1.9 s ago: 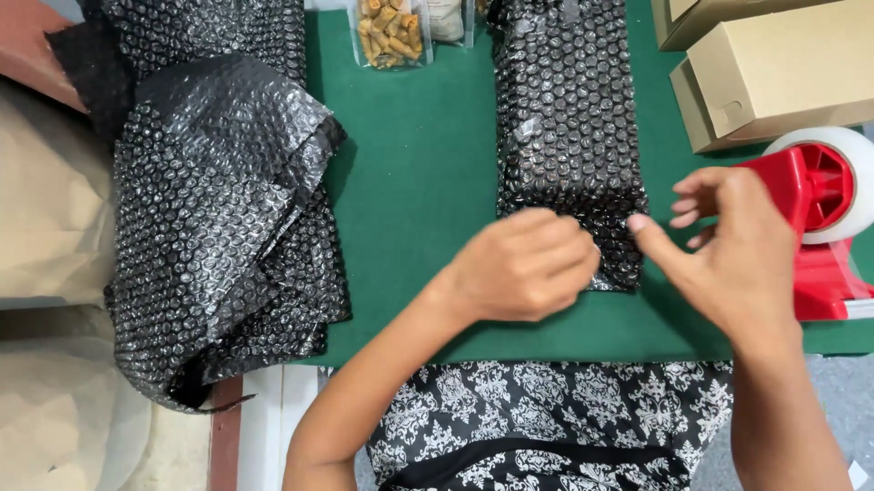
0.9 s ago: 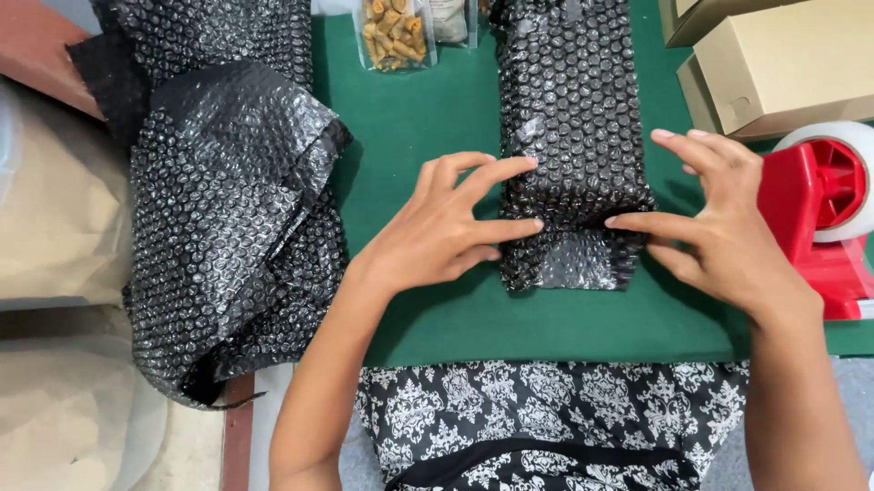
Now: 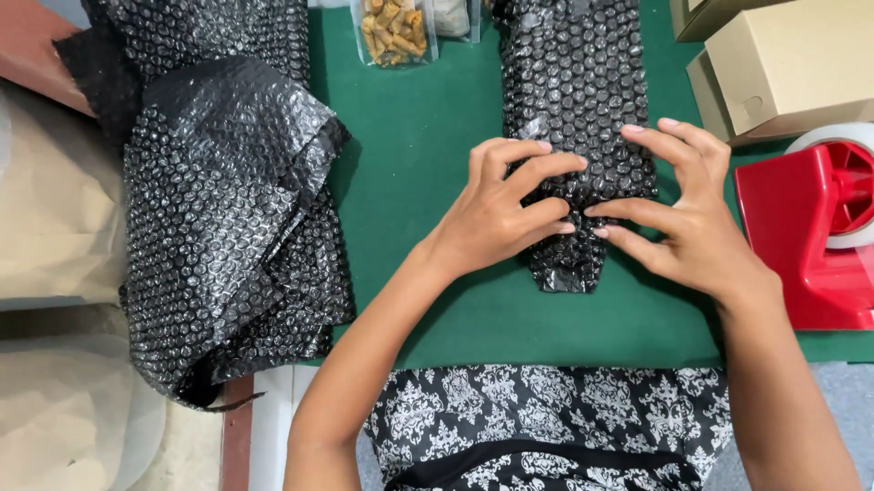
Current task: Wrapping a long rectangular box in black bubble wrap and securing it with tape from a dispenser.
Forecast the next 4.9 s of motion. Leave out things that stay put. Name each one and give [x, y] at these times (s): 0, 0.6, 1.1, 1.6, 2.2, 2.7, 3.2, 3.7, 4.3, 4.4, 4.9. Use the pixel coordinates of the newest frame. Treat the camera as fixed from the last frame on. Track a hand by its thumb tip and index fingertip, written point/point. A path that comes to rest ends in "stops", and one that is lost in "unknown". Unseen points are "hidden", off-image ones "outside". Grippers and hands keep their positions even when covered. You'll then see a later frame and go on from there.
left hand: [583, 224]/[551, 216] [545, 228]/[552, 212] [548, 213]/[559, 199] [561, 203]/[572, 191] [541, 269]/[568, 189] [550, 265]/[549, 249] [470, 235]/[472, 224] [523, 236]/[552, 207] [537, 235]/[563, 244] [536, 239]/[561, 244] [531, 214]/[525, 238]
right hand: [596, 228]/[594, 215] [583, 211]/[618, 209] [583, 202]/[624, 150] [581, 204]/[635, 186] [600, 229]/[594, 211] [591, 224]/[595, 209] [616, 226]/[610, 213] [608, 224]/[585, 212] [581, 245]/[586, 207] [589, 234]/[586, 218] [619, 228]/[606, 210]

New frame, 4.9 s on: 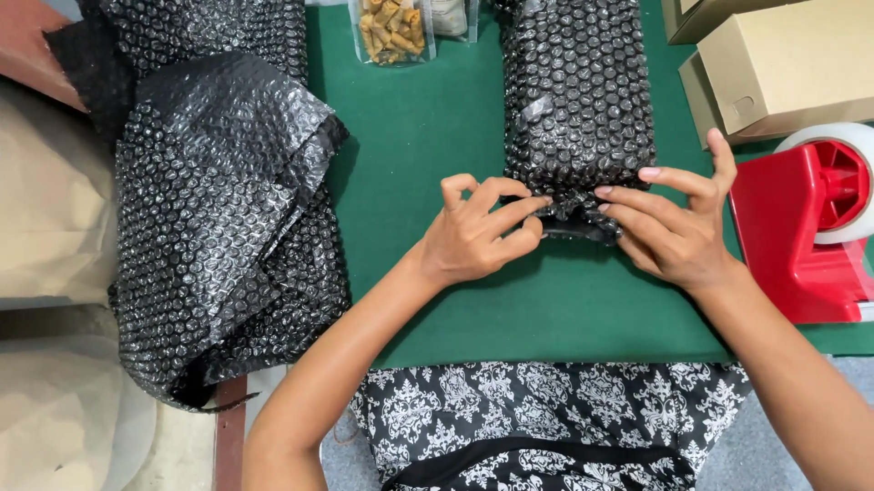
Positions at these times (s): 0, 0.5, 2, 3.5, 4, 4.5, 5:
long box wrapped in black bubble wrap: [576, 101] [587, 92] [583, 96] [589, 90] stops
left hand: [534, 212]/[528, 235] [557, 189]/[544, 198] [568, 171]/[547, 191] [604, 189]/[611, 149] [604, 184]/[607, 147] [603, 184]/[607, 144] [598, 173]/[604, 148]
right hand: [619, 226]/[606, 208] [634, 198]/[638, 188] [584, 217]/[637, 155] [634, 145]/[630, 148] [617, 188]/[649, 153] [595, 194]/[615, 141] [620, 174]/[620, 140]

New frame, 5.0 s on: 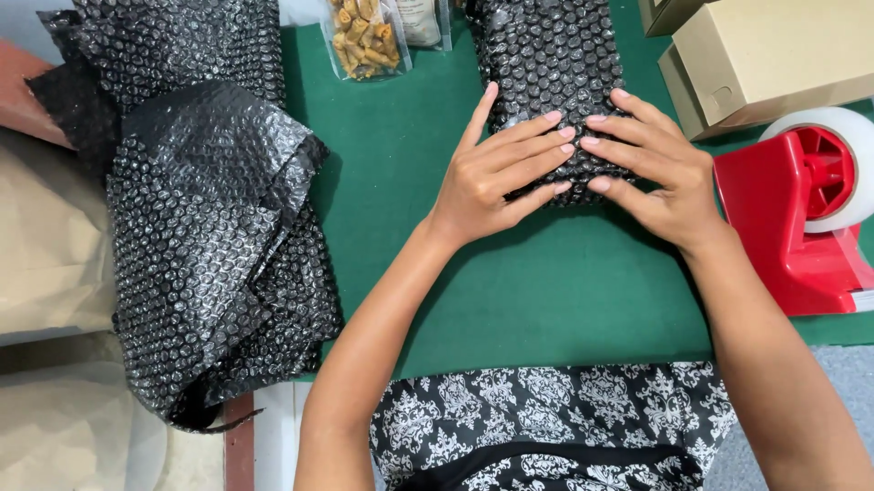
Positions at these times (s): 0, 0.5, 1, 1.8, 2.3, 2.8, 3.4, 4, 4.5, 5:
long box wrapped in black bubble wrap: [549, 93] [551, 93] [547, 91] [562, 75] [575, 73] [585, 64] [588, 67] [588, 71] [587, 71] [564, 83]
strip of clear tape: hidden hidden hidden hidden hidden [854, 241] outside [870, 302] outside hidden
right hand: [592, 176]/[589, 143] [596, 170]/[589, 142] [585, 172]/[589, 145] [613, 180]/[623, 142] outside [870, 256]/[844, 281] outside outside [865, 318]/outside unknown

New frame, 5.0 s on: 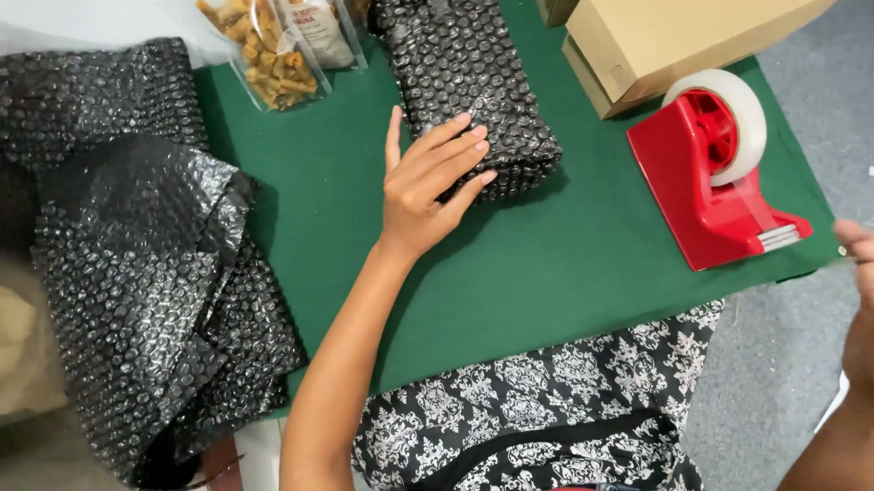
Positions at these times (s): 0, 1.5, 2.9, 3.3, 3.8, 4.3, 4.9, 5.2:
strip of clear tape: hidden [497, 175] [491, 159] stops
left hand: [493, 168]/[490, 154] [481, 173]/[475, 153] [483, 176]/[478, 143] [485, 178]/[472, 134] [442, 151]/[450, 117] [447, 195]/[427, 190] [438, 168]/[434, 166] [659, 219]/[652, 198]

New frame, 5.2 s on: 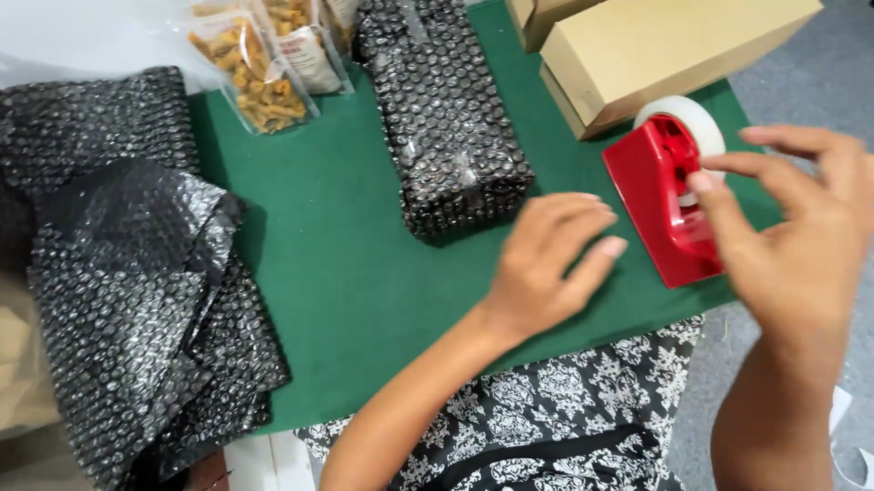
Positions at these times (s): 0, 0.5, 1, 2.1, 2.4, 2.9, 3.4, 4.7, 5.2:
strip of clear tape: hidden [712, 215] [746, 233] [617, 205] [579, 196] [485, 195] [421, 228] [410, 212] [407, 197]
left hand: [614, 242]/[607, 222] [728, 276]/[715, 254] [724, 271]/[705, 260] [577, 278]/[574, 256] [411, 230]/[391, 216] [395, 217]/[389, 222] [392, 217]/[392, 220] [383, 219]/[393, 218] [405, 218]/[388, 200]
right hand: [698, 173]/[708, 162] [724, 230]/[717, 232] [766, 245]/[762, 255] unknown

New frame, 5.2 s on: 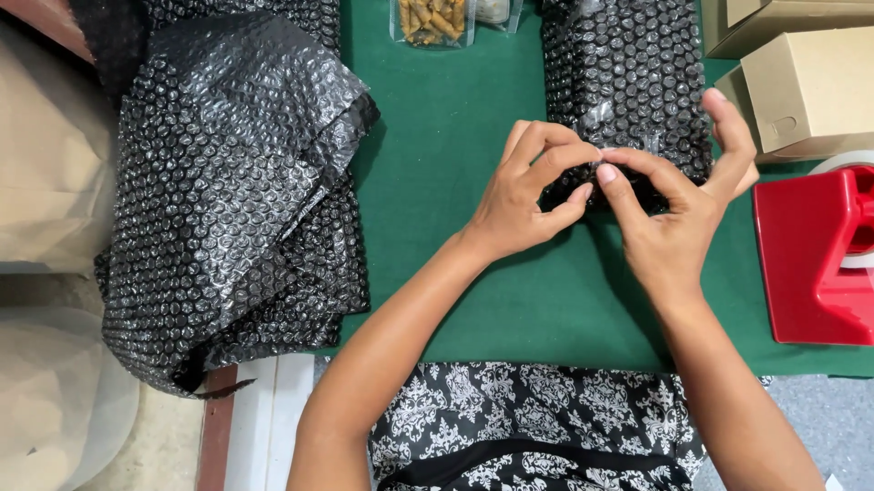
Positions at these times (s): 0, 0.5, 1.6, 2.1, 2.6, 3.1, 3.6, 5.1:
long box wrapped in black bubble wrap: [625, 90] [627, 92] [648, 68] [661, 71] [658, 80] stops
left hand: [589, 181]/[597, 156] [584, 182]/[601, 130] [719, 177]/[722, 167] [777, 188]/[782, 180] [747, 310]/[748, 304] outside outside [810, 263]/[826, 240]
right hand: [606, 162]/[607, 151] [701, 162]/[752, 113] [727, 184]/[745, 164] [749, 195]/[760, 178] [767, 235]/[771, 229] outside outside outside

